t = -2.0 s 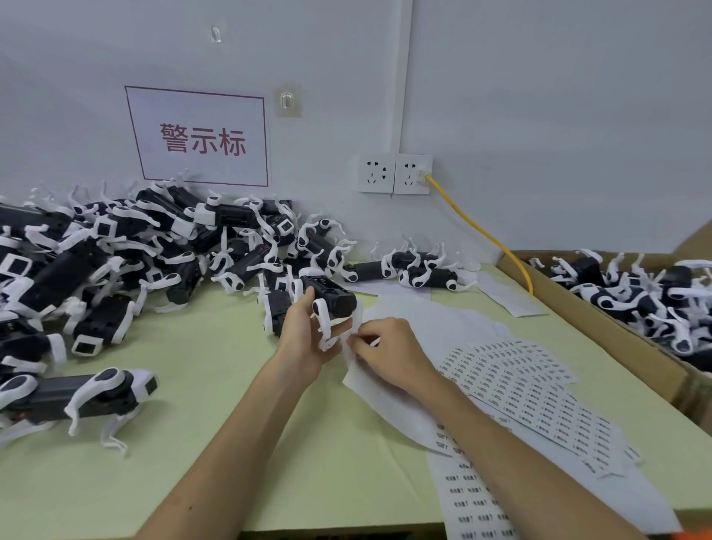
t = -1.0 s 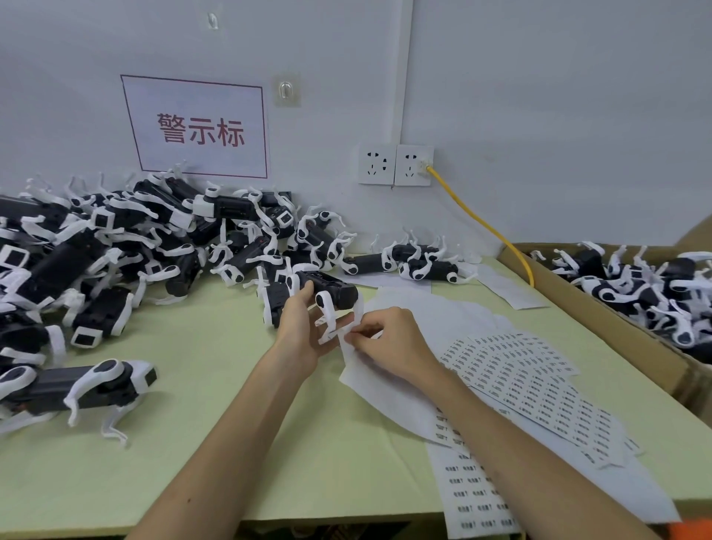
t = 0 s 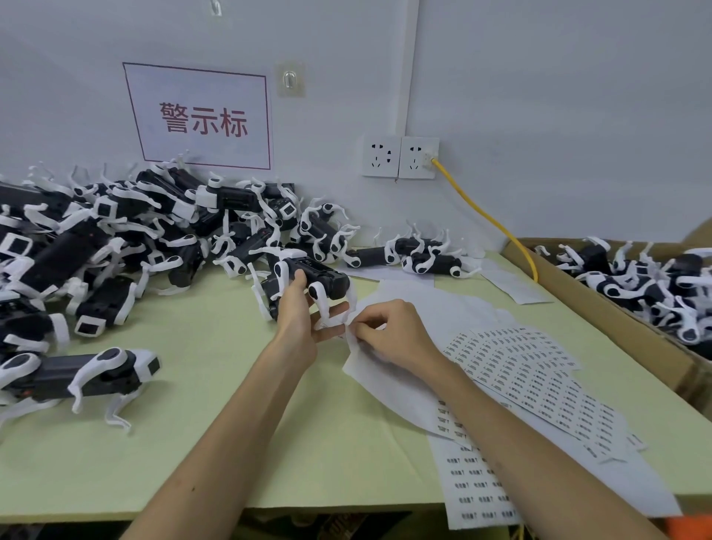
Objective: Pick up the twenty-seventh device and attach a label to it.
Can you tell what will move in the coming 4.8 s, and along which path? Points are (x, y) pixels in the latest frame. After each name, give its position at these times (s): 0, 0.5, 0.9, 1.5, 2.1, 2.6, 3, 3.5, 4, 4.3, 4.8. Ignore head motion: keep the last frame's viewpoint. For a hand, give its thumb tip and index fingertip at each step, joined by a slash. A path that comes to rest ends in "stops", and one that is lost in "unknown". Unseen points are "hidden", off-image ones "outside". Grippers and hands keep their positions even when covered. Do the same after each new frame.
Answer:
black and white robot dog toy: (317, 277) (317, 278) (304, 271) (313, 254) (313, 253) (310, 254) (308, 252) (309, 245) (333, 246) (338, 249) (328, 264)
small white label sticker: hidden hidden hidden (356, 295) (357, 299) (356, 299) (344, 304) (356, 295) (366, 282) (371, 273) (381, 259)
left hand: (298, 271)/(319, 280) (299, 272)/(320, 280) (287, 264)/(303, 266) (299, 254)/(331, 259) (295, 251)/(340, 251) (293, 253)/(333, 259) (290, 253)/(329, 257) (295, 247)/(322, 250) (322, 244)/(332, 228) (326, 249)/(332, 234) (330, 263)/(336, 264)
right hand: (357, 325)/(349, 331) (361, 325)/(353, 332) (370, 312)/(367, 317) (356, 292)/(360, 297) (356, 293)/(360, 299) (358, 294)/(365, 299) (359, 293)/(367, 300) (359, 295)/(357, 307) (359, 306)/(357, 308) (366, 301)/(364, 303) (385, 277)/(377, 266)

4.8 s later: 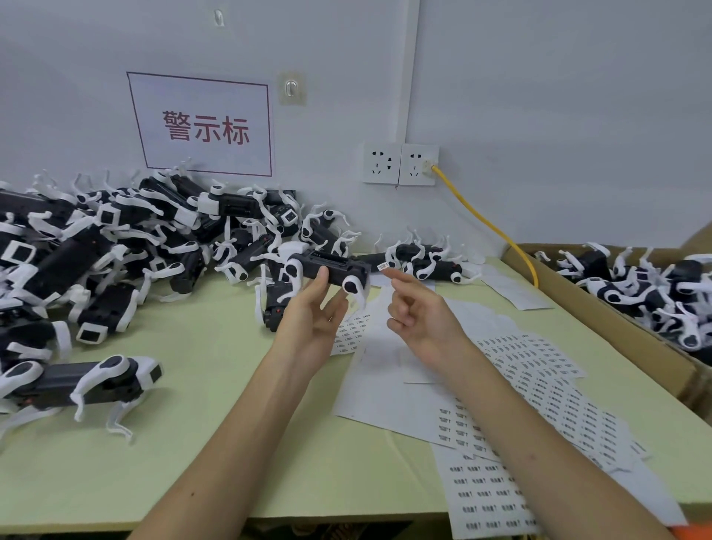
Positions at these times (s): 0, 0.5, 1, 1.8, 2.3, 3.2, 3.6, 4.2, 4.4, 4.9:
black and white robot dog toy: (329, 271) (326, 281) (321, 273) (324, 271) (323, 271) (321, 272) (319, 272) (314, 275) stops
small white label sticker: (383, 266) (375, 265) (348, 269) (341, 274) (341, 275) (341, 276) (338, 278) hidden hidden hidden
left hand: (332, 270)/(337, 271) (332, 273)/(334, 278) (326, 268)/(333, 277) (341, 275)/(348, 279) (340, 275)/(343, 279) (342, 275)/(343, 282) (341, 279)/(341, 282) (334, 282)/(328, 290) stops
right hand: (386, 284)/(379, 273) (387, 284)/(370, 272) (370, 301)/(342, 276) (359, 309)/(335, 281) (362, 308)/(335, 282) (361, 310)/(334, 284) (360, 312)/(332, 285) (354, 309)/(327, 287) stops

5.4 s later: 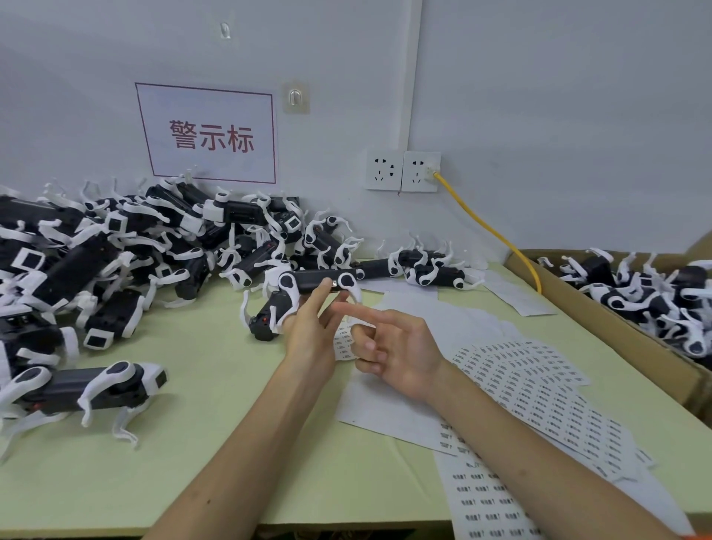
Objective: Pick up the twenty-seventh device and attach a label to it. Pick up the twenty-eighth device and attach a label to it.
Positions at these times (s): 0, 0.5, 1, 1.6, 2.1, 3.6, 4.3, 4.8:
black and white robot dog toy: (313, 281) (311, 279) (336, 277) (342, 278) (342, 286) hidden hidden hidden
black and white robot dog toy: (269, 315) (269, 315) (269, 315) (269, 315) (269, 315) (353, 276) (386, 281) (372, 297)
left hand: (335, 283)/(326, 293) (330, 280)/(324, 286) (338, 280)/(357, 284) (337, 283)/(356, 289) (351, 292)/(356, 298) (326, 282)/(330, 285) (358, 283)/(367, 286) (366, 293)/(379, 297)
right hand: (364, 315)/(328, 309) (368, 312)/(340, 311) (354, 305)/(369, 273) (370, 291)/(367, 288) (367, 297)/(363, 300) (413, 281)/(403, 286) (393, 287)/(381, 290) (382, 298)/(373, 291)

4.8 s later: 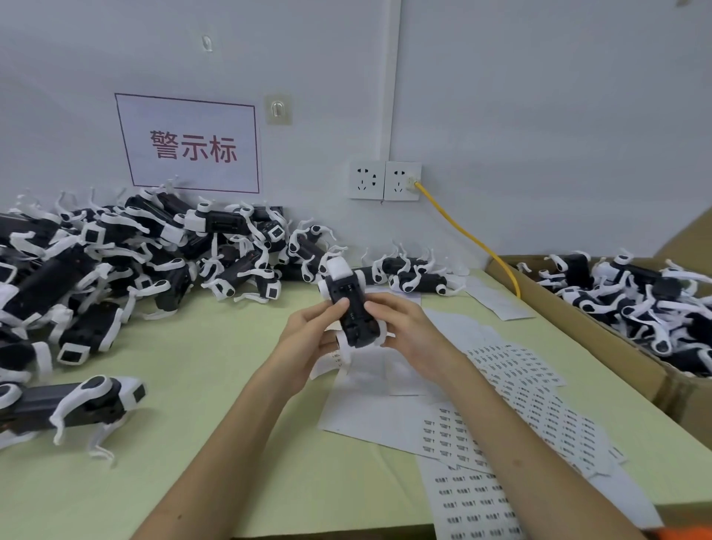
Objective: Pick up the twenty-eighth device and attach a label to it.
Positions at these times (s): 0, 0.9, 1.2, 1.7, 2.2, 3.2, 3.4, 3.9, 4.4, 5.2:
black and white robot dog toy: (352, 305) (359, 310) (305, 281) (278, 287) (286, 284) (300, 272) (302, 271) (307, 272) stops
small label sheet: (328, 362) (328, 362) (328, 362) (323, 350) (323, 350) (337, 344) (337, 345) (337, 346) (336, 346) (327, 349)
left hand: (348, 301)/(362, 305) (350, 309)/(366, 309) (301, 285)/(314, 279) (268, 281)/(285, 285) (278, 279)/(292, 281) (289, 273)/(317, 271) (291, 272)/(319, 269) (297, 272)/(330, 274) (295, 274)/(329, 273) (298, 274)/(311, 271)
right hand: (364, 305)/(356, 299) (371, 298)/(363, 287) (365, 303)/(356, 301) (322, 368)/(323, 336) (327, 362)/(325, 333) (337, 325)/(345, 314) (336, 325)/(346, 317) (339, 329)/(346, 322) (344, 320)/(342, 321) (331, 333)/(328, 327)

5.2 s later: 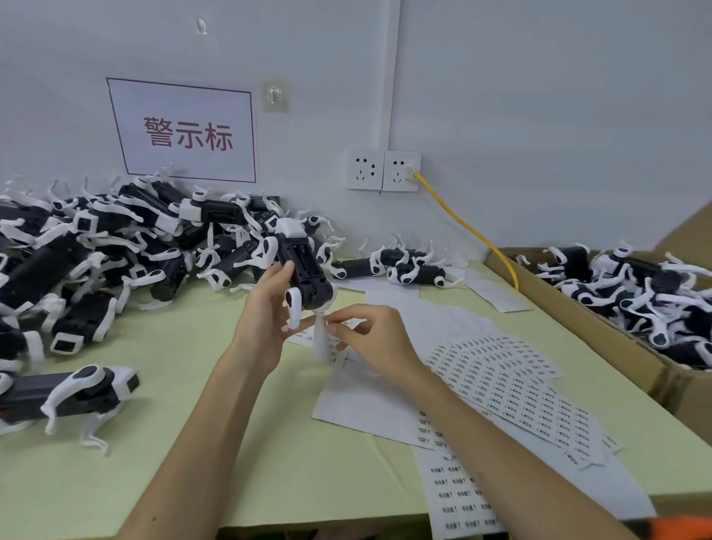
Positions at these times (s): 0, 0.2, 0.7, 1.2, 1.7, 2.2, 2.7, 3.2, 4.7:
black and white robot dog toy: (303, 267) (304, 267) (314, 267) (321, 270) (314, 268) (305, 267) stops
small label sheet: (322, 338) (321, 337) (328, 342) stops
left hand: (294, 264)/(308, 261) (299, 262)/(310, 261) (304, 265)/(323, 264) (311, 268)/(331, 266) (303, 265)/(324, 262) (297, 265)/(320, 262) stops
right hand: (328, 324)/(325, 317) (328, 320)/(326, 312) (331, 321)/(334, 317) (338, 319)/(337, 323) (336, 325)/(335, 323) (337, 323)/(332, 315) (338, 324)/(334, 316) (343, 323)/(336, 317) (342, 316)/(333, 315)

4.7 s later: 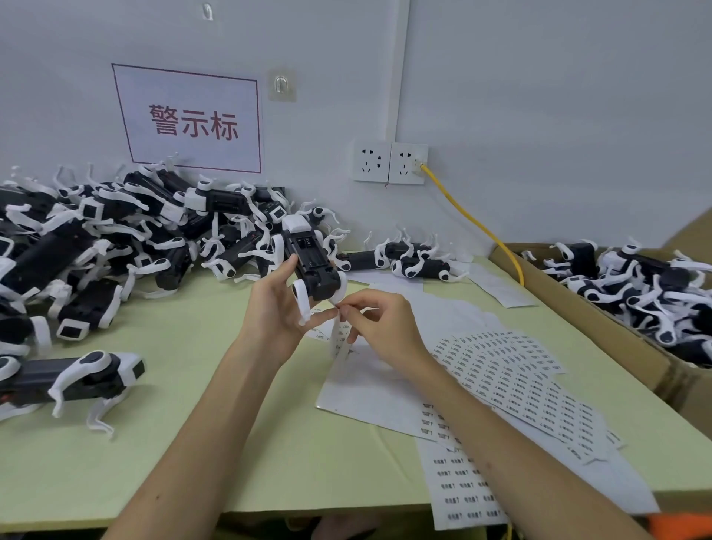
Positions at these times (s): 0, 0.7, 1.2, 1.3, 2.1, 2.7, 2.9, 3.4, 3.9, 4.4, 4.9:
black and white robot dog toy: (310, 261) (311, 272) (267, 271) (261, 262) (282, 251) (308, 251) (320, 255) (347, 268) (363, 285) (354, 273) (298, 269)
small white label sticker: hidden hidden (350, 290) (350, 290) (345, 295) (348, 292) hidden hidden hidden hidden (375, 261)
left hand: (300, 258)/(324, 256) (303, 268)/(323, 271) (263, 263)/(258, 261) (256, 253)/(253, 249) (272, 246)/(310, 243) (300, 245)/(322, 246) (311, 252)/(328, 245) (339, 271)/(341, 247) (357, 282)/(358, 254) (348, 272)/(353, 246) (309, 268)/(309, 274)
right hand: (346, 308)/(338, 306) (350, 313)/(344, 317) (354, 289)/(351, 292) (350, 288)/(349, 291) (344, 289)/(349, 289) (346, 292)/(341, 310) (343, 304)/(343, 315) (353, 314)/(352, 312) (361, 322)/(361, 314) (371, 302)/(368, 303) (382, 284)/(371, 266)

